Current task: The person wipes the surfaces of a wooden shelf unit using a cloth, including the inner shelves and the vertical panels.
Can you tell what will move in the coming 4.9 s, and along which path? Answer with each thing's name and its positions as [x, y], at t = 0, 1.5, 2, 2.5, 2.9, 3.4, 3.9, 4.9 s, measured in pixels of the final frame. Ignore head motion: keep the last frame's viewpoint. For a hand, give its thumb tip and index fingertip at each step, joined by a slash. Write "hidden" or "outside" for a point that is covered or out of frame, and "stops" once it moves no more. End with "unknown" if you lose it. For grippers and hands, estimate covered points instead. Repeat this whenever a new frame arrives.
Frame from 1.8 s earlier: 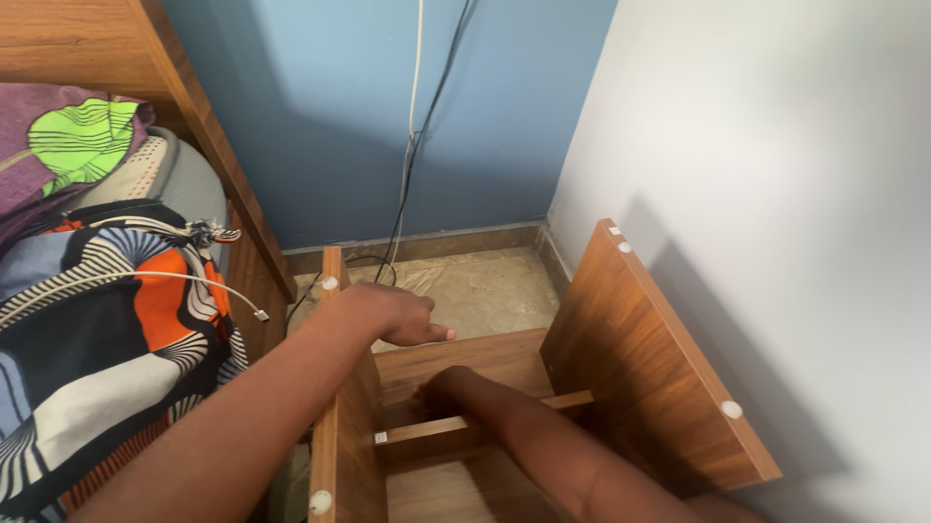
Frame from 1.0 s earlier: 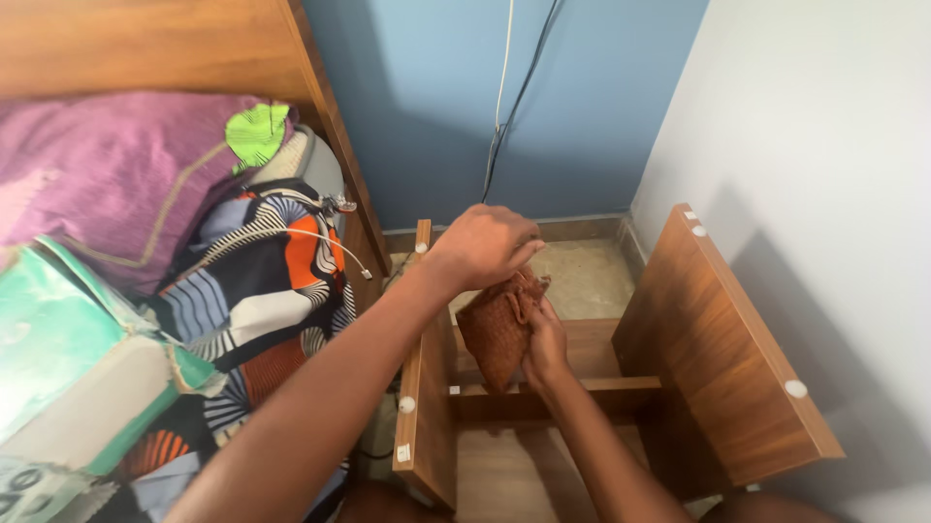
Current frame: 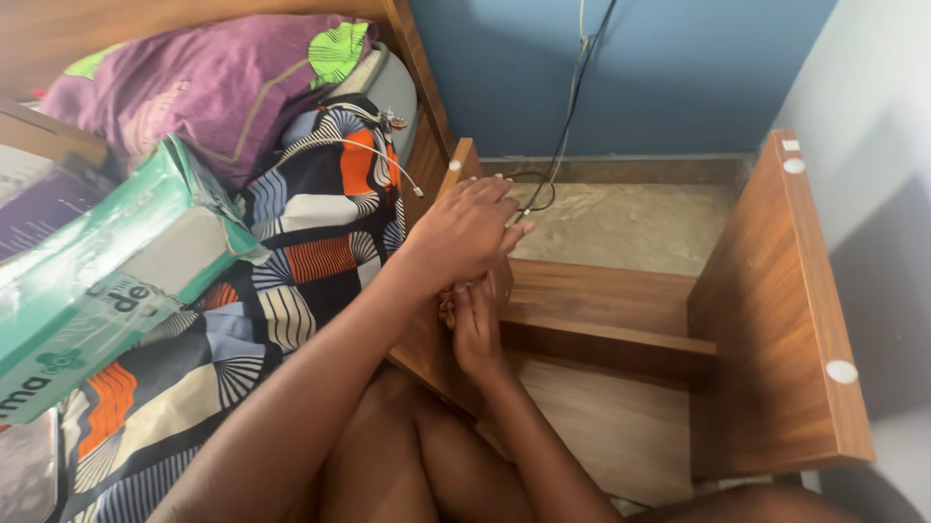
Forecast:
orange-brown cloth: [449, 308] hidden hidden [446, 309] [469, 305] [507, 238] [473, 273] [470, 262]
left hand: [525, 227]/[509, 206] [510, 250]/[485, 237] [515, 236]/[495, 224] [510, 237]/[489, 227] [511, 218]/[488, 185] [510, 217]/[481, 184] [503, 211]/[499, 180] [425, 198]/[447, 218]
right hand: [460, 282]/[446, 274] [460, 280]/[448, 264] [462, 270]/[451, 251] [460, 278]/[445, 276] [461, 312]/[446, 276] [458, 257]/[457, 238] [453, 283]/[453, 256] [465, 285]/[461, 254]

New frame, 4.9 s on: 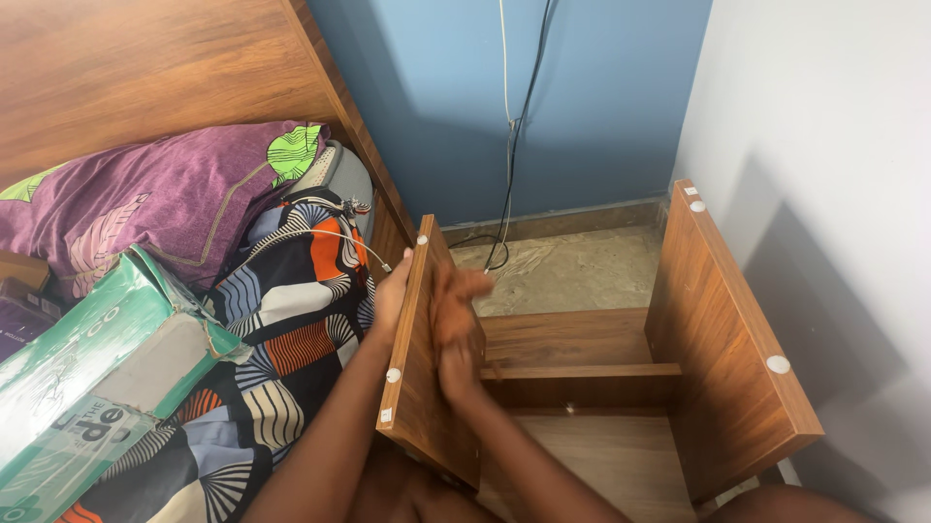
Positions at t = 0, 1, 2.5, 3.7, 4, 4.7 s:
orange-brown cloth: [455, 305] [451, 359] [448, 279] [450, 371] [445, 274] [441, 318]
left hand: [407, 252]/[429, 268] [426, 187]/[460, 208] [444, 184]/[443, 219] [439, 178]/[451, 212] [413, 170]/[436, 193] [439, 180]/[436, 225]
right hand: [454, 328]/[447, 299] [449, 384]/[445, 358] [441, 296]/[435, 275] [444, 389]/[445, 349] [441, 291]/[432, 268] [426, 336]/[428, 301]

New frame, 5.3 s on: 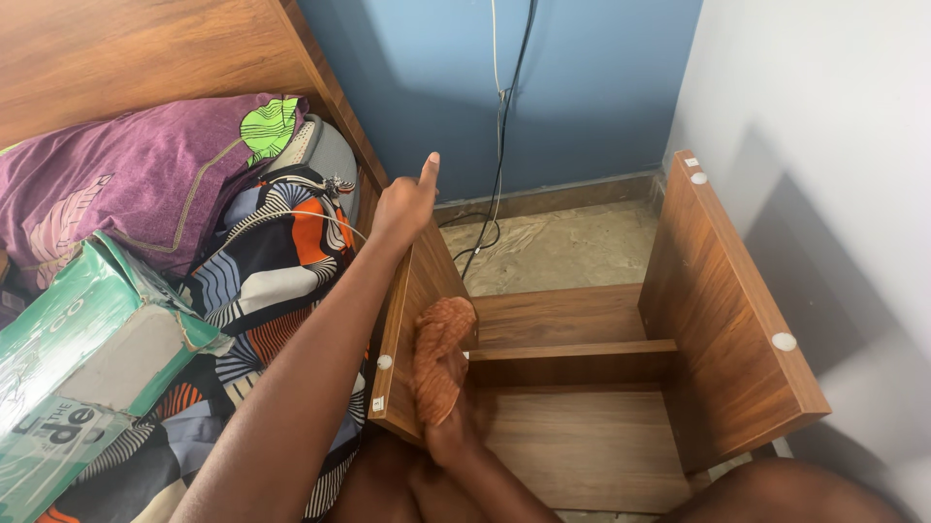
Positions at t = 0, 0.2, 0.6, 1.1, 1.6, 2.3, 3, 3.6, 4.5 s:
orange-brown cloth: [439, 357] [433, 296] [447, 331] [448, 285] [430, 291] [433, 322] [431, 254] [443, 361] [430, 328]
left hand: [432, 157]/[432, 202] [428, 155]/[432, 201] [438, 161]/[430, 208] [437, 162]/[431, 205] [437, 165]/[429, 207] [440, 168]/[429, 214] [407, 143]/[407, 155] [427, 159]/[408, 173] [437, 160]/[432, 195]
right hand: [419, 375]/[425, 331] [424, 295]/[415, 317] [441, 339]/[437, 303] [444, 298]/[432, 279] [421, 306]/[414, 272] [424, 337]/[420, 302] [426, 276]/[414, 249] [435, 363]/[432, 337] [423, 364]/[420, 314]

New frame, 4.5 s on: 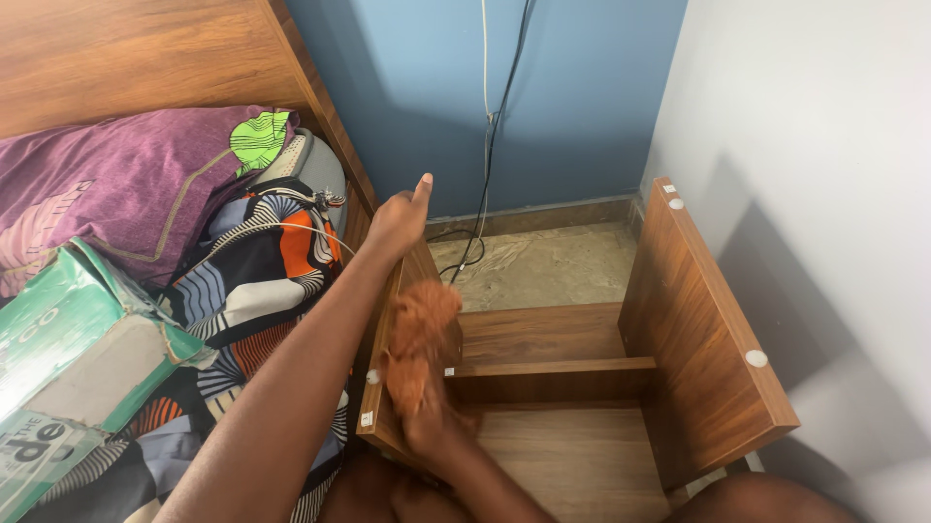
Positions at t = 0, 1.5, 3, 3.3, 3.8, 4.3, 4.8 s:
orange-brown cloth: [417, 341] [443, 371] [443, 346] [417, 339] [449, 338] [400, 271] [435, 389]
right hand: [411, 377]/[408, 327] [464, 353]/[435, 342] [438, 357]/[427, 365] [407, 367]/[400, 353] [442, 346]/[432, 341] [399, 294]/[406, 253] [431, 403]/[433, 384]

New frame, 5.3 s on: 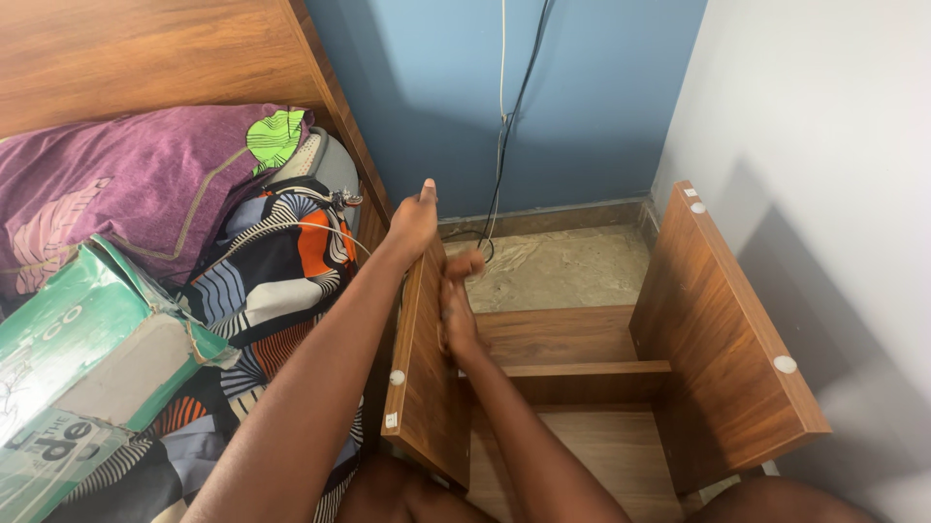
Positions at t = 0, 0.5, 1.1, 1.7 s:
orange-brown cloth: [458, 272] [437, 357] [457, 339] [455, 252]
right hand: [452, 289]/[446, 279] [425, 384]/[418, 371] [453, 359]/[438, 361] [449, 265]/[433, 272]

